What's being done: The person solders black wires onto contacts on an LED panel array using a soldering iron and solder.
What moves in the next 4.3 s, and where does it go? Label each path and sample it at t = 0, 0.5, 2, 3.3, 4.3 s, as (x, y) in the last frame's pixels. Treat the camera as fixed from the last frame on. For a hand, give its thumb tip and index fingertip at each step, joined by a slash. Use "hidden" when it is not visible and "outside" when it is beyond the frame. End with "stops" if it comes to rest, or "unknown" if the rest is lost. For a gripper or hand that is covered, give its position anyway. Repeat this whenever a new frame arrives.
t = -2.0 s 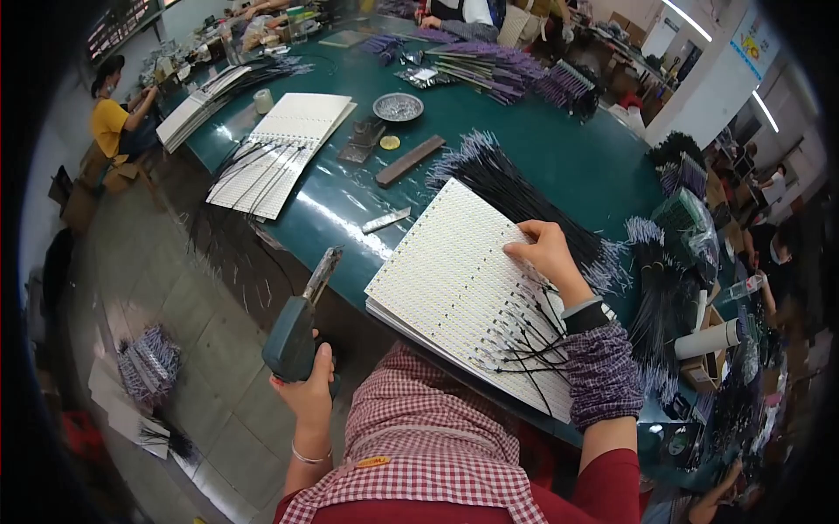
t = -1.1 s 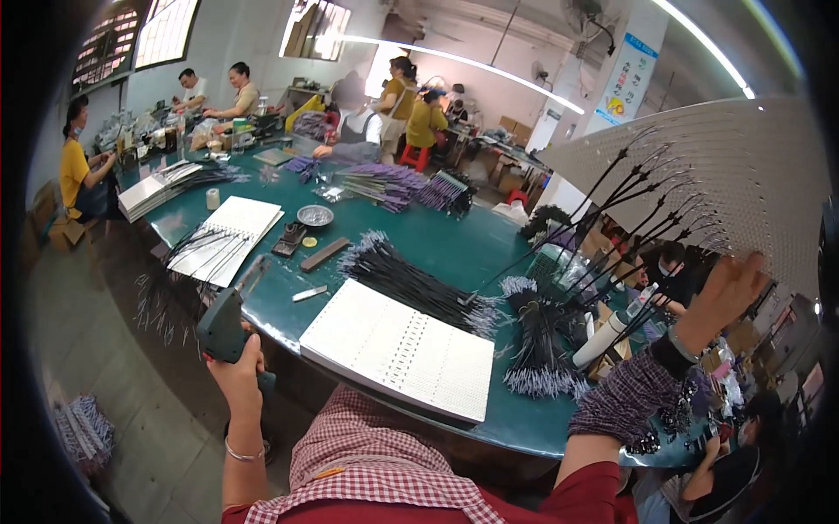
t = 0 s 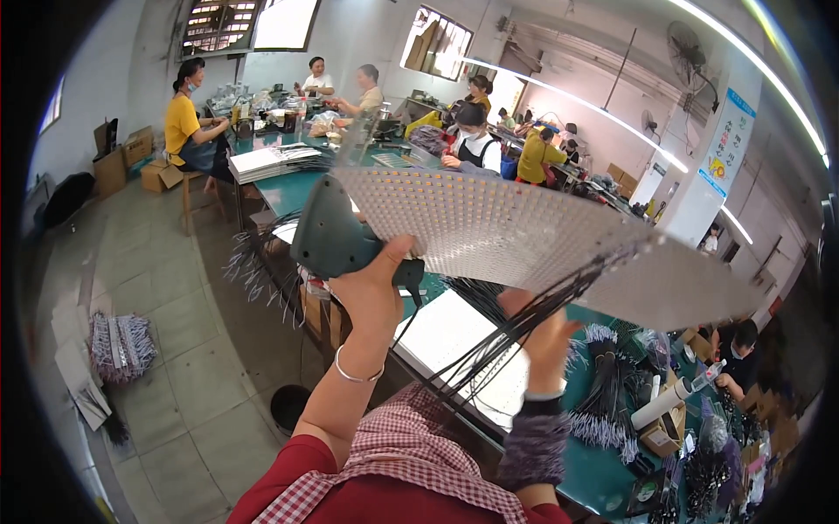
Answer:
dark green soldering gun: (334, 229) (348, 221) (417, 310) (431, 326) (431, 324)
white LED panel with black wires attached: (537, 242) (506, 248) (454, 351) stops
left hand: (407, 234)/(373, 216) (400, 237)/(369, 221) (433, 330)/(423, 315) (446, 341)/(437, 334) (446, 339)/(437, 334)
right hand: (590, 320)/(540, 276) (562, 413)/(547, 382) (488, 333)/(487, 331) stops

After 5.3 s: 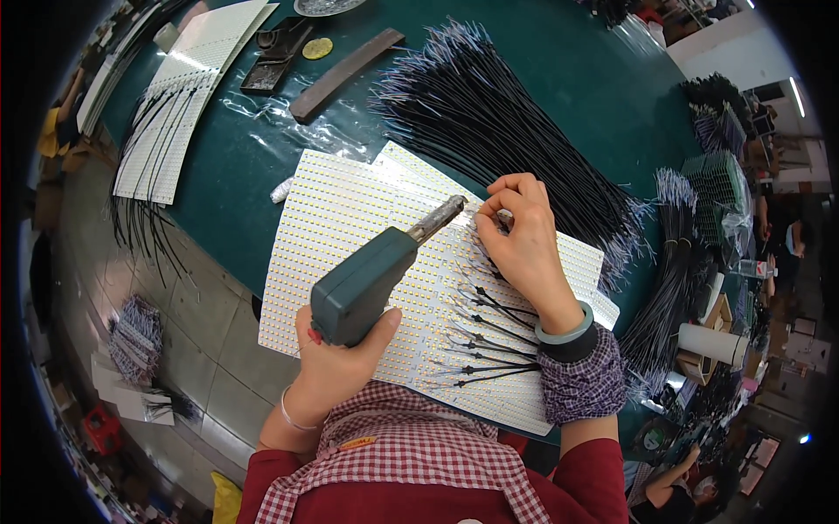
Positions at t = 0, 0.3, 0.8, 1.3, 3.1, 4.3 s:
dark green soldering gun: (367, 278) (352, 280) (355, 283) (349, 283) (360, 299) (337, 303)
left hand: (398, 317)/(382, 297) (388, 320)/(371, 296) (390, 320)/(374, 300) (385, 321)/(366, 296) (392, 333)/(375, 318) (374, 343)/(350, 306)
right hand: (485, 215)/(492, 215) (484, 214)/(493, 216) (493, 217)/(493, 211) (482, 232)/(485, 222) unknown

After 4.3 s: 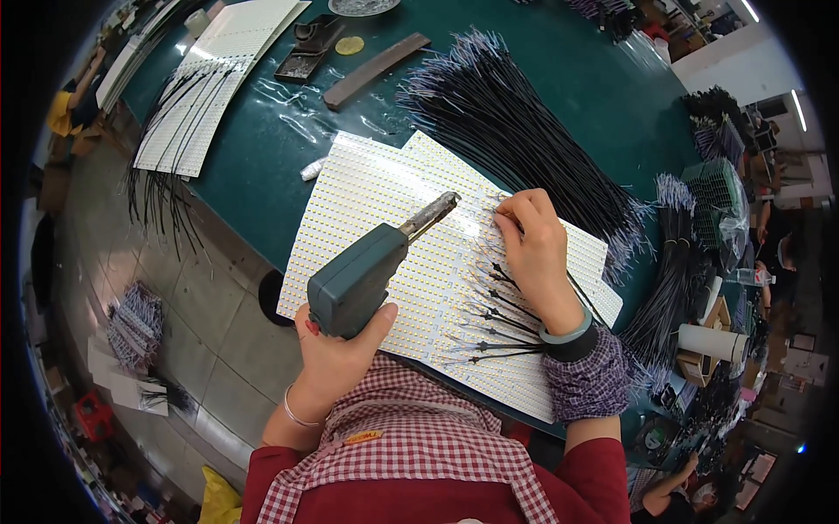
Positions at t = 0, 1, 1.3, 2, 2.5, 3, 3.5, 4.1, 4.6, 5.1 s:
dark green soldering gun: (361, 274) (380, 281) (382, 281) (388, 282) (395, 284) (372, 287) (365, 289) (366, 289) (376, 295) (384, 297)
left hand: (394, 315)/(372, 278) (407, 317)/(393, 298) (408, 316)/(396, 298) (411, 318)/(398, 301) (412, 320)/(401, 306) (403, 323)/(388, 307) (394, 327)/(376, 293) (394, 327)/(378, 298) (401, 329)/(388, 313) (404, 332)/(391, 317)
right hand: (502, 217)/(505, 212) (493, 229)/(497, 221) (492, 229)/(494, 221) (492, 229)/(495, 225) (492, 229)/(494, 225) (492, 227)/(494, 223) (492, 250)/(497, 243) (491, 242)/(498, 236) (485, 237)/(491, 235) (484, 238)/(490, 233)

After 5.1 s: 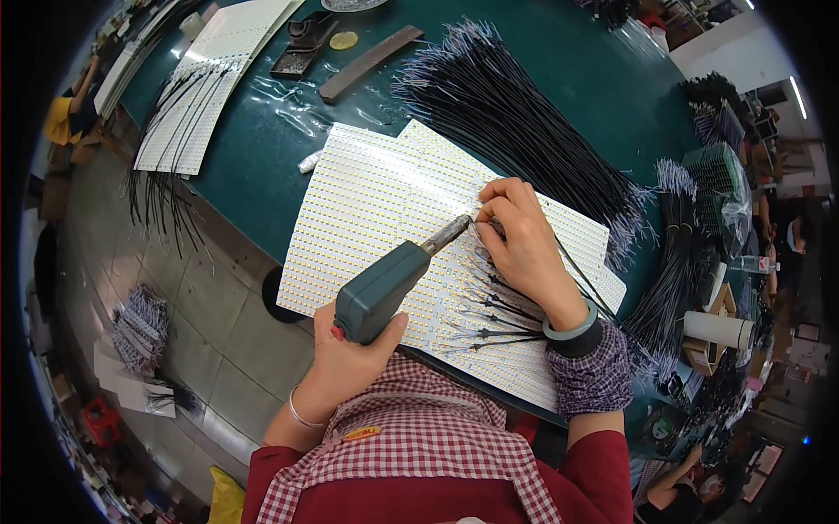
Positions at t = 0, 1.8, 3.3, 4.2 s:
dark green soldering gun: (384, 286) (374, 303) (362, 303) (367, 313)
left hand: (404, 321)/(391, 305) (399, 337)/(380, 317) (390, 333)/(378, 317) (393, 345)/(380, 327)
right hand: (484, 224)/(490, 220) (483, 237)/(488, 233) (491, 242)/(499, 237) (479, 251)/(487, 247)

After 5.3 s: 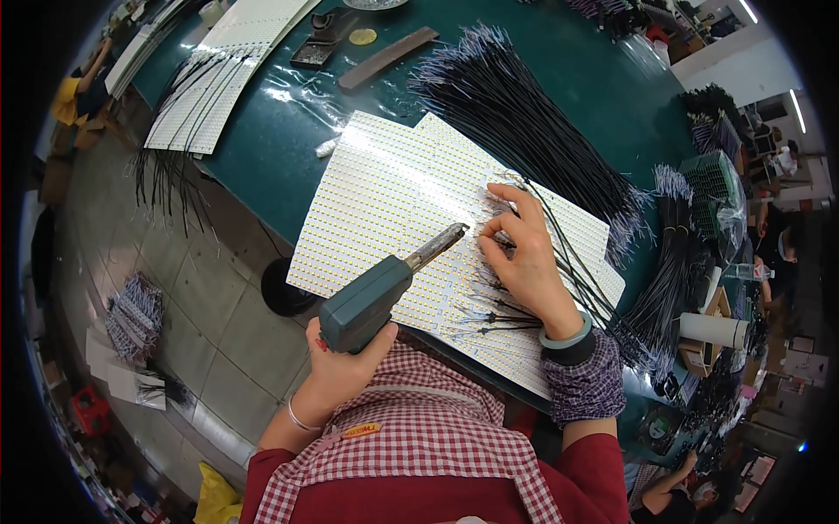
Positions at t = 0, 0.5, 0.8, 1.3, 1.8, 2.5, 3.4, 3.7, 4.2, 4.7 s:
dark green soldering gun: (368, 299) (367, 298) (364, 297) (374, 308) (378, 314) (370, 314) (364, 311) (358, 310) stops
right hand: (488, 240)/(494, 235) (499, 238)/(503, 232) (490, 254)/(496, 247) (488, 255)/(492, 252) (487, 251)/(491, 249) (487, 251)/(491, 249) (487, 249)/(490, 247) (485, 248)/(488, 246) (490, 258)/(496, 253) (486, 271)/(491, 263)

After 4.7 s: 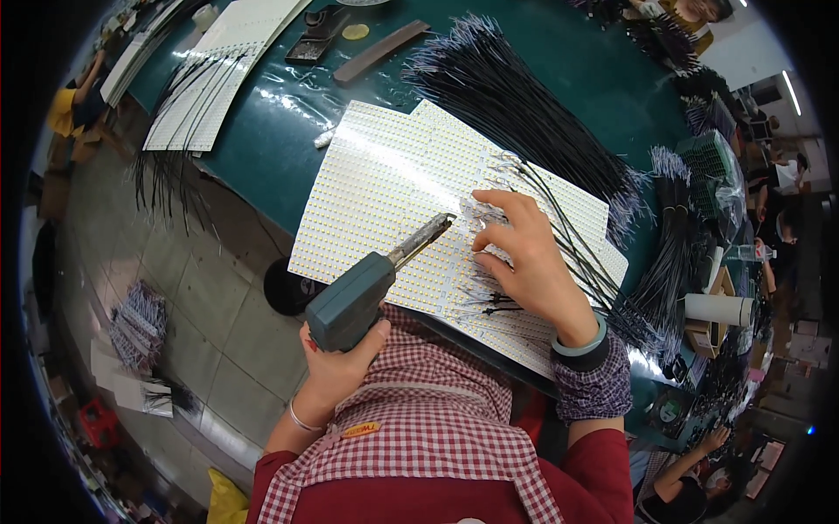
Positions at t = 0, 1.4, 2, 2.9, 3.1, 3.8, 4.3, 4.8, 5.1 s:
dark green soldering gun: (354, 296) (375, 317) (357, 314) (355, 314) (354, 316) (357, 322) (364, 325) (365, 328) (359, 330)
left hand: (385, 328)/(376, 301) (393, 339)/(389, 320) (385, 338)/(378, 322) (382, 340)/(375, 323) (381, 341)/(374, 324) (385, 348)/(377, 333) (388, 352)/(382, 341) stops
right hand: (487, 254)/(492, 245) (483, 247)/(485, 241) (487, 251)/(490, 241) (485, 265)/(493, 266) (486, 262)/(494, 263) (486, 254)/(493, 252) (481, 263)/(485, 261) stops

